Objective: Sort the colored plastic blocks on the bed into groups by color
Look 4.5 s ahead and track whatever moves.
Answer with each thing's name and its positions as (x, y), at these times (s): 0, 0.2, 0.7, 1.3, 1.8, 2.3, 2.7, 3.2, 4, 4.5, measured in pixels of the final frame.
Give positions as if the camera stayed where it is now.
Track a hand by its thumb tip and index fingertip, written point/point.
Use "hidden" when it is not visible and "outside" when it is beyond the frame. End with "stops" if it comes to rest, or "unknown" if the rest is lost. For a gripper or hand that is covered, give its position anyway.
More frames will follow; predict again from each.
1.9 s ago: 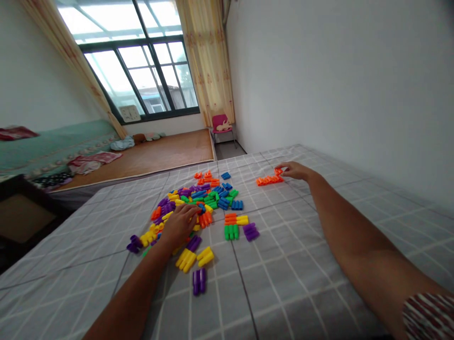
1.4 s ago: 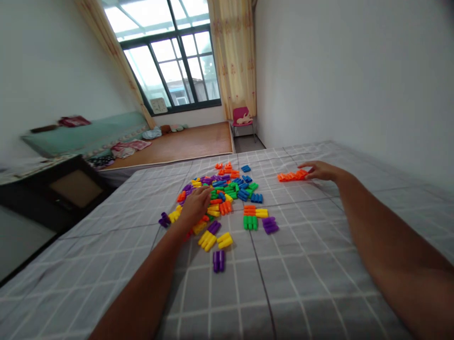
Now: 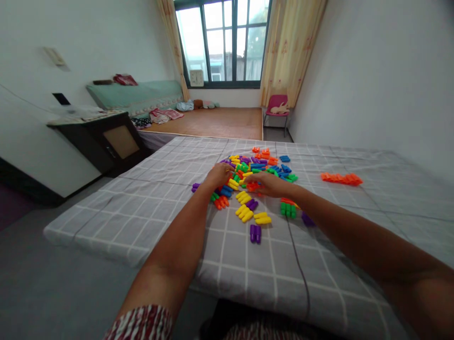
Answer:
blue plastic block: hidden hidden hidden hidden hidden hidden (284, 181) (285, 182) (277, 179) (316, 159)
orange plastic block: hidden hidden (274, 188) (346, 159) (337, 174) stops
left hand: (229, 172)/(235, 172) (231, 170)/(236, 169) (250, 184)/(255, 175) (226, 167)/(225, 166) (231, 171)/(231, 163) (242, 170)/(242, 163) (267, 197)/(271, 194) (261, 183)/(267, 180) (274, 183)/(273, 171) (270, 177)/(267, 171)
right hand: (253, 191)/(243, 186) (274, 186)/(262, 185) (274, 193)/(269, 189) (340, 164)/(335, 157) (337, 178)/(330, 167) (324, 172)/(318, 161) (299, 185)/(290, 184) (292, 188)/(285, 187) (278, 185)/(271, 177) (318, 167)/(310, 157)

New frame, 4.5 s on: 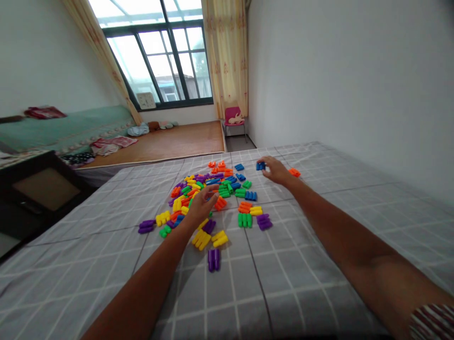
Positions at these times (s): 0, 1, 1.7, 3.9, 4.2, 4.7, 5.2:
left hand: (221, 195)/(220, 188) (221, 207)/(228, 206) (200, 200)/(203, 198) (211, 198)/(214, 191) (211, 198)/(214, 191) (209, 197)/(213, 191) (192, 198)/(192, 190)
right hand: (264, 172)/(256, 165) (272, 168)/(265, 166) (221, 182)/(218, 180) (276, 167)/(273, 164) (272, 167)/(269, 161) (269, 169)/(265, 163) (227, 183)/(224, 182)

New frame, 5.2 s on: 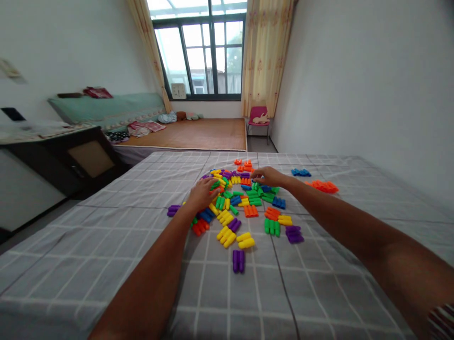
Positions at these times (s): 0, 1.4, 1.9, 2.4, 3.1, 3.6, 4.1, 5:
blue plastic block: hidden (269, 183) (274, 187) (278, 185) (317, 167) (312, 172) (315, 175) (315, 175)
left hand: (219, 190)/(219, 183) (219, 190)/(218, 180) (219, 190)/(218, 179) (219, 190)/(219, 180) (217, 189)/(218, 180) (218, 189)/(218, 179) (213, 186)/(218, 179) (213, 200)/(217, 194)
right hand: (254, 182)/(250, 180) (273, 190)/(264, 187) (274, 184)/(264, 184) (279, 193)/(271, 184) (321, 171)/(314, 166) (319, 176)/(311, 166) (276, 183)/(269, 179) (240, 184)/(239, 182)

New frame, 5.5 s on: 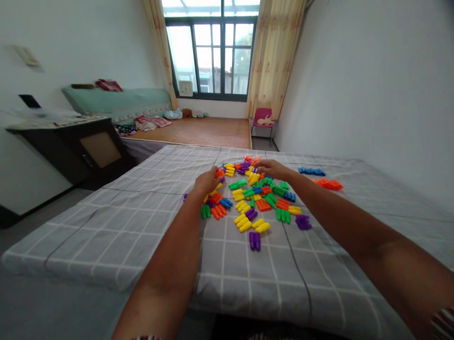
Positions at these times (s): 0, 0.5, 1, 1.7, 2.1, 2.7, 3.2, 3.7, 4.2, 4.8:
yellow plastic block: hidden hidden hidden hidden hidden (226, 168) (248, 169) (274, 170) (327, 197) (325, 198)
left hand: (220, 178)/(217, 172) (221, 179)/(222, 176) (217, 178)/(222, 176) (218, 180)/(221, 178) (220, 180)/(223, 181) (215, 175)/(218, 174) (217, 175)/(220, 173) (221, 177)/(223, 176) (238, 177)/(241, 176) (279, 205)/(281, 204)
right hand: (256, 170)/(252, 169) (251, 192)/(246, 190) (250, 175)/(250, 177) (255, 185)/(254, 183) (231, 175)/(233, 169) (243, 176)/(242, 178) (228, 171)/(221, 169) (273, 175)/(275, 168) (322, 201)/(323, 195) (304, 219)/(300, 211)

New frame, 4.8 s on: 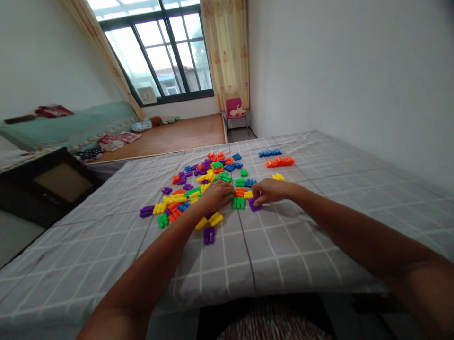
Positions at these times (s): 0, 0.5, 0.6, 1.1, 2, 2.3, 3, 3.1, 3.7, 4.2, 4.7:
purple plastic block: (255, 204) (306, 160) (310, 161) (300, 169) (314, 166) stops
green plastic block: (240, 182) (240, 182) (240, 182) (240, 182) (240, 182) (240, 182) (244, 173) (256, 161) (291, 141) (301, 175) (297, 165)
left hand: (233, 197)/(237, 195) (231, 196)/(234, 194) (231, 196)/(233, 193) (231, 196)/(233, 193) (224, 191)/(227, 187) (212, 187)/(215, 181) (210, 188)/(213, 180) stops
right hand: (255, 204)/(253, 197) (305, 163)/(306, 159) (308, 164)/(310, 160) (304, 174)/(299, 167) (308, 167)/(317, 164) (281, 161)/(280, 157) (243, 177)/(241, 170) (254, 163)/(255, 159) (289, 138)/(290, 139) (295, 174)/(299, 173) (292, 162)/(294, 161)

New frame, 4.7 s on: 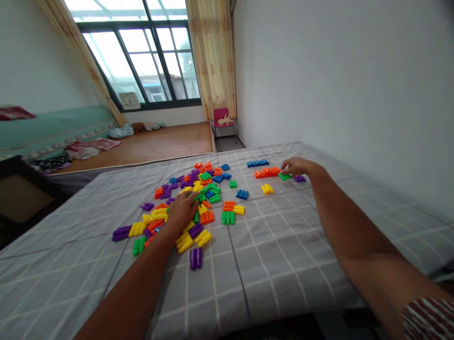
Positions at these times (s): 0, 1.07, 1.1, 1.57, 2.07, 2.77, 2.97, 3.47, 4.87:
purple plastic block: (299, 178) (299, 178) (299, 178) (299, 178) (296, 174) (292, 169) stops
green plastic block: (285, 176) (303, 168) (306, 170) (308, 176) (308, 176) (300, 186) (299, 188) hidden (309, 187)
left hand: (198, 200)/(200, 193) (197, 201)/(200, 193) (197, 201)/(200, 193) (197, 201)/(199, 193) (197, 201)/(199, 194) (198, 200)/(200, 193) (198, 200)/(200, 193) (202, 203)/(200, 194) (181, 194)/(186, 191)
right hand: (280, 172)/(282, 171) (302, 165)/(305, 165) (305, 167)/(307, 167) (300, 176)/(297, 170) unknown

